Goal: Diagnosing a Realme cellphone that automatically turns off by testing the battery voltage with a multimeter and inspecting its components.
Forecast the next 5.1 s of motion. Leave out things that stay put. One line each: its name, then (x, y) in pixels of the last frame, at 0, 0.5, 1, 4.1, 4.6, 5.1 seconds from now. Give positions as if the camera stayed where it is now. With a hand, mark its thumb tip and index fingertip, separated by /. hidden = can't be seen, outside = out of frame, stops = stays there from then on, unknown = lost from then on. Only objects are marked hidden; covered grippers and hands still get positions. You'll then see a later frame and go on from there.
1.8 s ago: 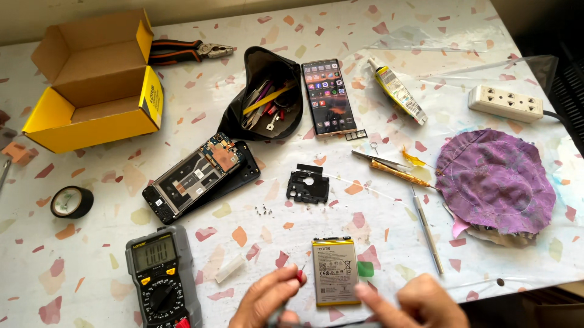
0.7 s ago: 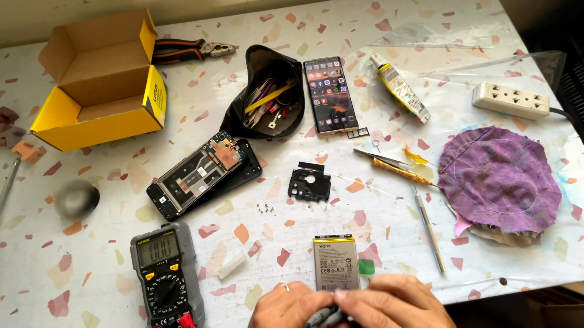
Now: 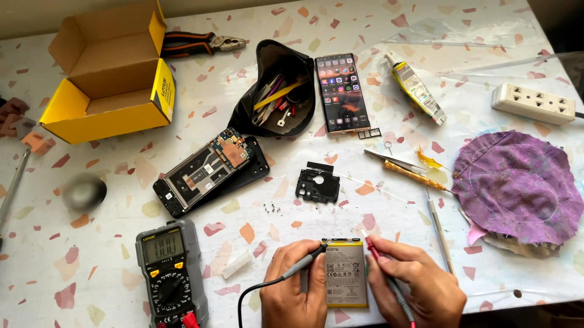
red multimeter probe: (388, 276) (383, 279) (376, 273) hidden (379, 272) (379, 274)
black multimeter probe: (304, 261) (303, 261) (305, 262) (320, 272) (311, 273) (312, 271)
left hand: (320, 255)/(316, 242) (318, 254)/(315, 243) (317, 256)/(316, 244) (323, 259)/(323, 252) stops
right hand: (367, 260)/(378, 265) (365, 262)/(369, 266) (361, 262)/(365, 267) unknown

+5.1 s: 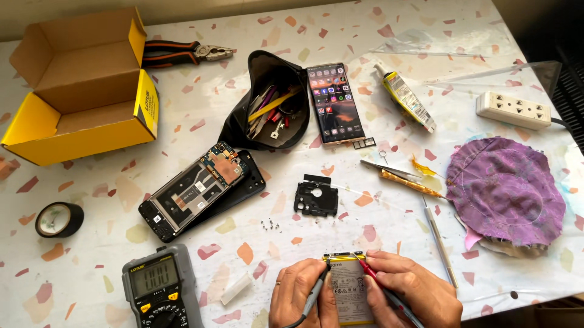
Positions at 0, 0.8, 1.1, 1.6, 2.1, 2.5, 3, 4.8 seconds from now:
red multimeter probe: (385, 289) (383, 290) (382, 290) (384, 289) (393, 279) (381, 292) (382, 293) hidden
black multimeter probe: (316, 290) (315, 290) (314, 289) (314, 289) (318, 289) (305, 290) (311, 284) (326, 275)
right hand: (366, 278)/(374, 282) (365, 276)/(371, 281) (364, 276)/(372, 282) (370, 278)/(374, 279) (395, 292)/(387, 270) (367, 276)/(372, 281) (366, 278)/(370, 283) unknown

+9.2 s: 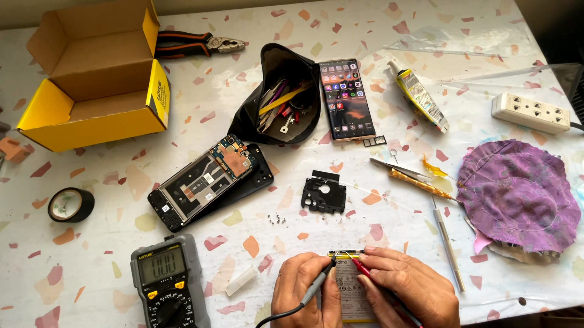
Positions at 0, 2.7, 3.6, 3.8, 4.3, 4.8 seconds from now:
black multimeter probe: (318, 281) (336, 272) (322, 283) stops

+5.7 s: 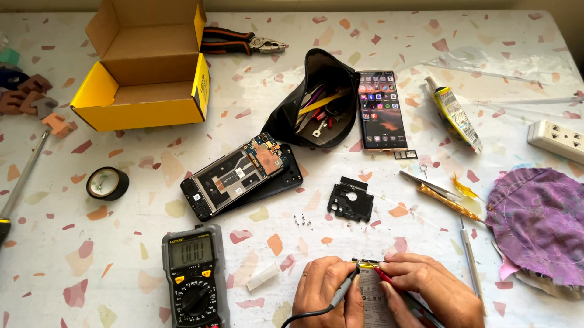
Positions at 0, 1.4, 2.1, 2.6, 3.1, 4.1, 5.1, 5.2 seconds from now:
red multimeter probe: (400, 292) outside outside (440, 319) (422, 298) (414, 296) stops
black multimeter probe: (344, 287) outside (334, 314) (325, 286) (339, 281) (347, 286) stops
left hand: (357, 273)/(355, 268) outside/(357, 320) outside (348, 283)/(344, 275) (357, 275)/(355, 264) (363, 277)/(363, 267) (359, 281)/(362, 269) (358, 281)/(362, 269)
right hand: (382, 280)/(388, 289) outside/(360, 325) outside (412, 301)/(413, 291) (396, 282)/(397, 275) (391, 283)/(391, 274) (388, 282)/(386, 275) (388, 282)/(386, 275)

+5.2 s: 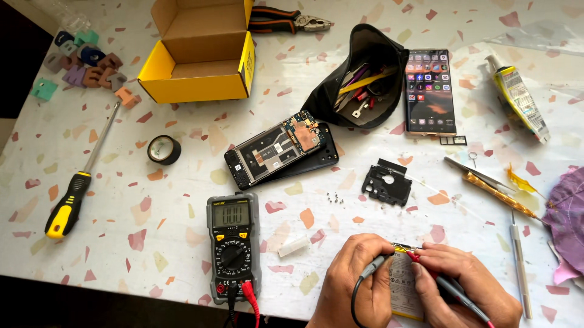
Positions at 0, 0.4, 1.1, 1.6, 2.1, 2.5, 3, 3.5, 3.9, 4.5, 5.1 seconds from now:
red multimeter probe: (442, 282) (444, 281) (444, 282) (442, 282) (450, 287) (412, 325) outside outside outside (364, 266) (374, 263)
black multimeter probe: (375, 264) (374, 263) (373, 265) (375, 265) (372, 266) hidden hidden hidden (471, 285) (451, 274) (445, 280)
left hand: (386, 259)/(391, 248) (385, 258)/(390, 247) (386, 258)/(392, 248) (386, 258)/(391, 248) (388, 261)/(393, 252) (415, 295)/(428, 262) (382, 325)/(385, 302) outside (385, 323)/(398, 305) (380, 261)/(382, 254) (388, 260)/(389, 249)
right hand: (418, 264)/(417, 257) (419, 264)/(420, 259) (418, 265)/(419, 259) (417, 267)/(418, 261) (427, 271)/(429, 262) outside outside outside outside/(498, 307) (441, 283)/(438, 271) (440, 280)/(436, 270)

